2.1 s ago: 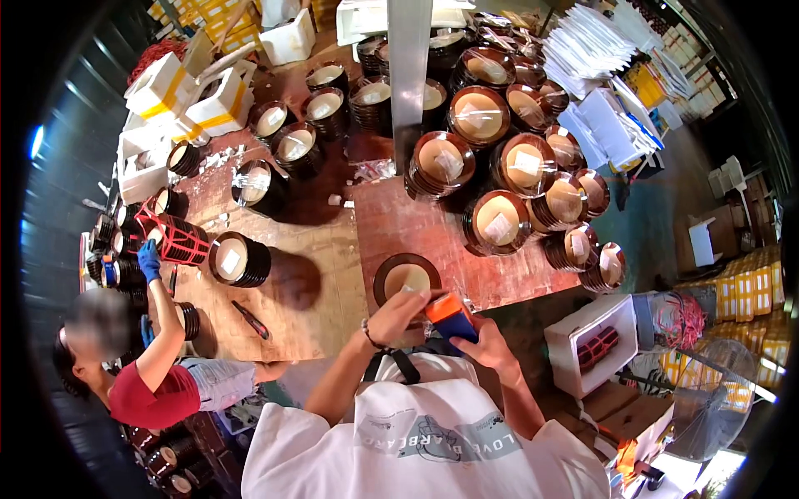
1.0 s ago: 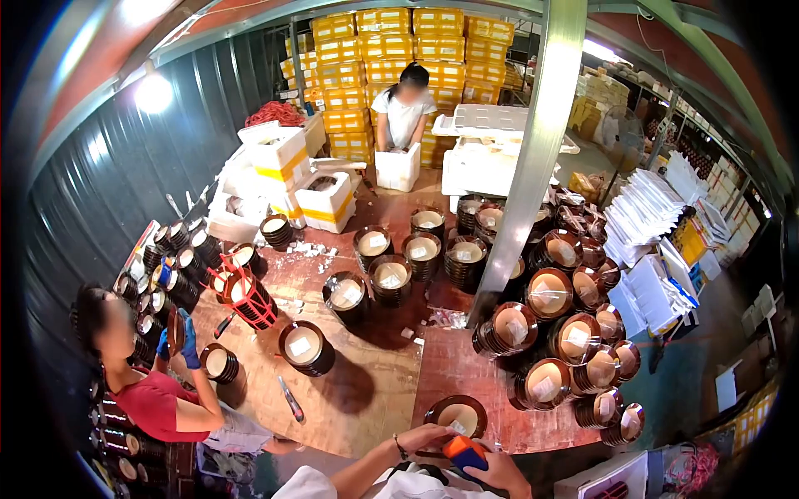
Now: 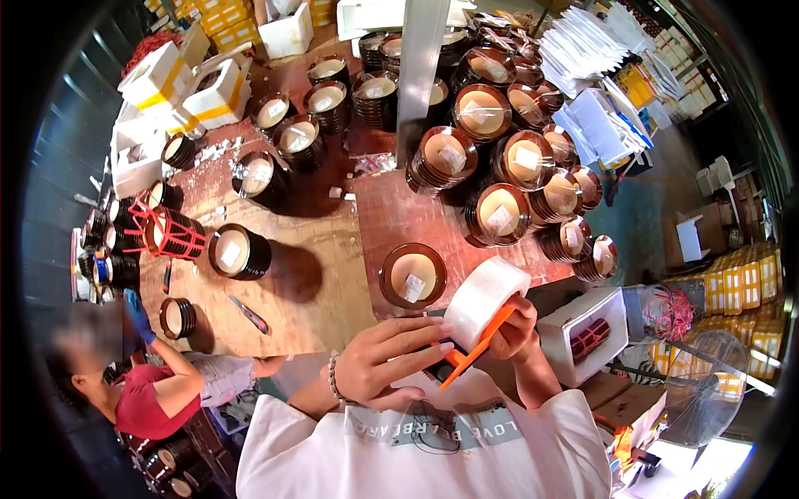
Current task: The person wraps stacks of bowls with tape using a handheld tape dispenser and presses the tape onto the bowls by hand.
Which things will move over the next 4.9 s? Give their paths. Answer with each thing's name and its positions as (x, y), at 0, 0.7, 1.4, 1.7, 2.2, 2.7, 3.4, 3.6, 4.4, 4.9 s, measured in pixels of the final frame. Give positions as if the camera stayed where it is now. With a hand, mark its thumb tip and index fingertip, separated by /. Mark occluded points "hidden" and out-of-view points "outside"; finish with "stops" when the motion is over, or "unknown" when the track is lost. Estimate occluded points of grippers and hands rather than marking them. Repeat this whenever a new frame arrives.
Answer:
orange and blue tape dispenser with clear tape roll: (479, 318) (475, 323) (446, 306) (441, 299) (443, 288) (447, 287) (446, 292) (447, 292) (445, 300) (430, 283)
left hand: (428, 387)/(447, 340) (411, 318)/(433, 292) (413, 304)/(432, 281) (407, 305)/(421, 285) (407, 303)/(415, 295) (420, 323)/(422, 281) (426, 346)/(420, 298) (425, 341)/(418, 300) (422, 343)/(416, 300) (406, 318)/(407, 300)
right hand: (483, 321)/(478, 311) (478, 321)/(472, 304) (454, 342)/(463, 277) (432, 339)/(444, 294) (430, 333)/(437, 298) (432, 333)/(438, 302) (434, 334)/(438, 309) (433, 334)/(436, 312) (418, 351)/(420, 328) (404, 301)/(399, 275)

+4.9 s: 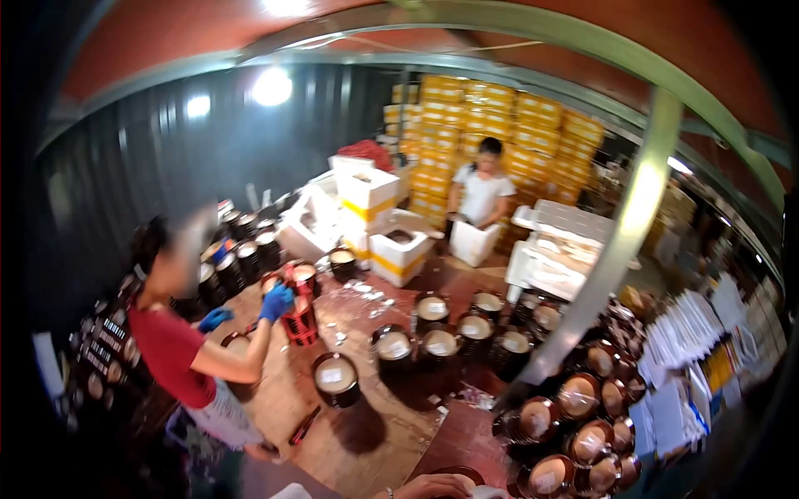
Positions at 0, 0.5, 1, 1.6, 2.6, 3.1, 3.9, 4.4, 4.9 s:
orange and blue tape dispenser with clear tape roll: (488, 494) hidden hidden outside outside outside outside stops
left hand: outside/(464, 497) (437, 496)/(452, 489) outside/(469, 495) (446, 495)/(460, 483) outside outside/(459, 493) outside/(446, 494) stops
right hand: (464, 496)/(475, 480) (455, 483)/(462, 468) outside/(467, 490) outside outside stops

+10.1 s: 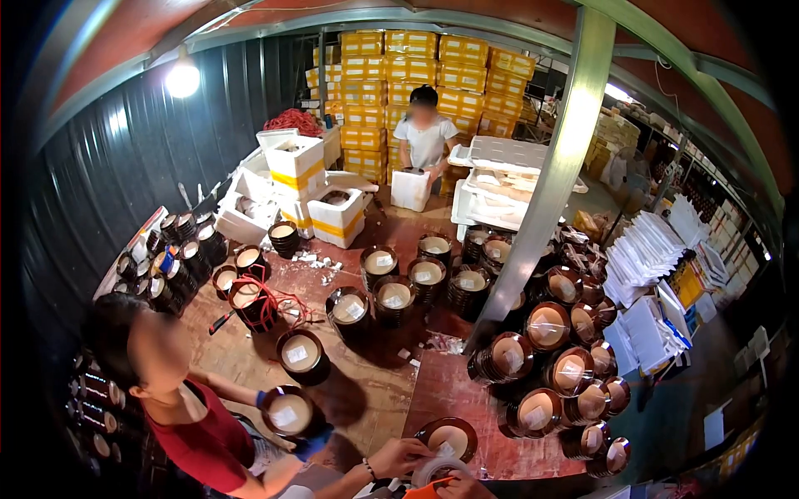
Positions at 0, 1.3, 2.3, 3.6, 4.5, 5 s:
orange and blue tape dispenser with clear tape roll: (437, 477) (434, 482) (435, 483) (433, 485) outside outside
left hand: (424, 459)/(432, 452) (424, 460)/(431, 454) (428, 461)/(430, 452) (424, 463)/(433, 452) (436, 478)/(441, 474) (447, 483)/(458, 476)
right hand: outside/(444, 496) outside/(439, 496) outside/(445, 498) outside/(441, 493) outside outside

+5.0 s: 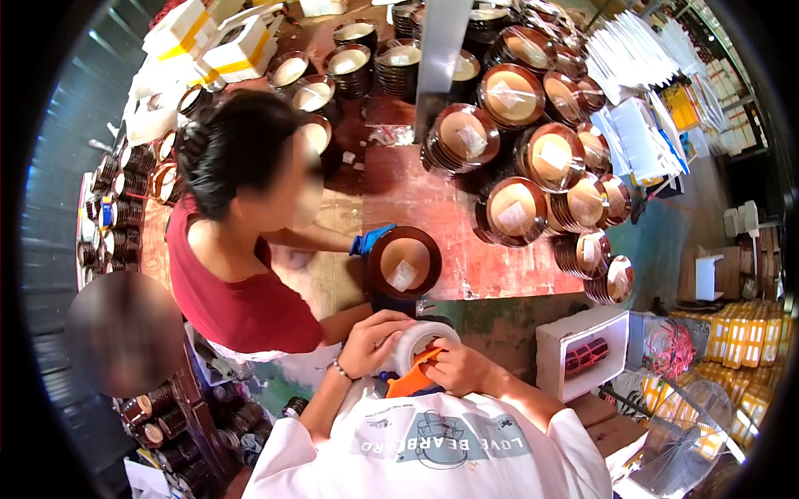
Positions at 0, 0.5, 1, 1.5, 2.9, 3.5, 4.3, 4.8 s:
orange and blue tape dispenser with clear tape roll: (419, 357) (446, 364) (450, 355) (446, 352) (442, 355) (442, 350) stops
left hand: (399, 332)/(411, 321) (423, 346)/(433, 337) (426, 344)/(437, 333) (419, 346)/(433, 328) (402, 340)/(405, 334) (402, 341)/(414, 322) (399, 339)/(399, 332) (401, 347)/(401, 336)
right hand: (432, 372)/(430, 366) (456, 370)/(449, 371) (460, 361)/(449, 359) (454, 359)/(443, 355) (456, 368)/(467, 366) (457, 359)/(451, 355) (453, 369)/(452, 363) (454, 367)/(417, 379)

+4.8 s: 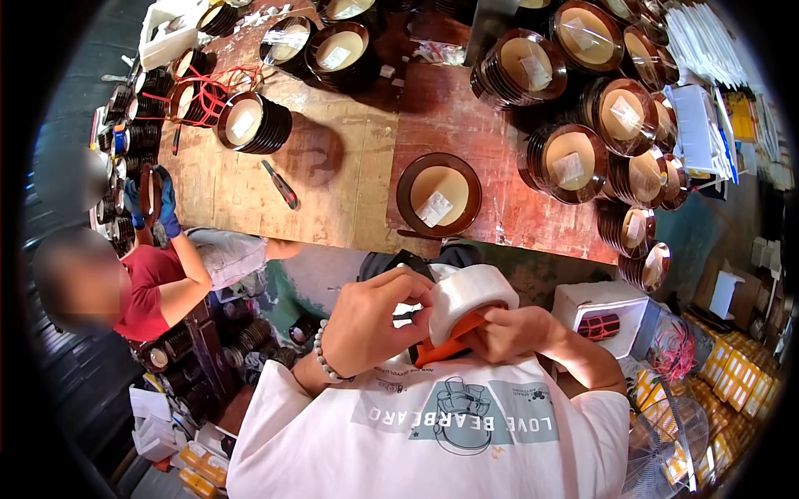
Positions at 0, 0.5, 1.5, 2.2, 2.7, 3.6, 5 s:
orange and blue tape dispenser with clear tape roll: (464, 313) (468, 311) (475, 304) (471, 308) (481, 312) (435, 340) (422, 308)
left hand: (423, 307)/(424, 295) (428, 301)/(435, 284) (429, 294)/(443, 269) (431, 295)/(436, 281) (438, 306)/(446, 293) (379, 338)/(378, 329) (377, 290)/(379, 282)
right hand: (477, 333)/(434, 342) (480, 332)/(478, 322) (485, 322)/(452, 324) (480, 324)/(480, 317) (488, 324)/(468, 315) (452, 321)/(432, 320) (436, 318)/(436, 317)

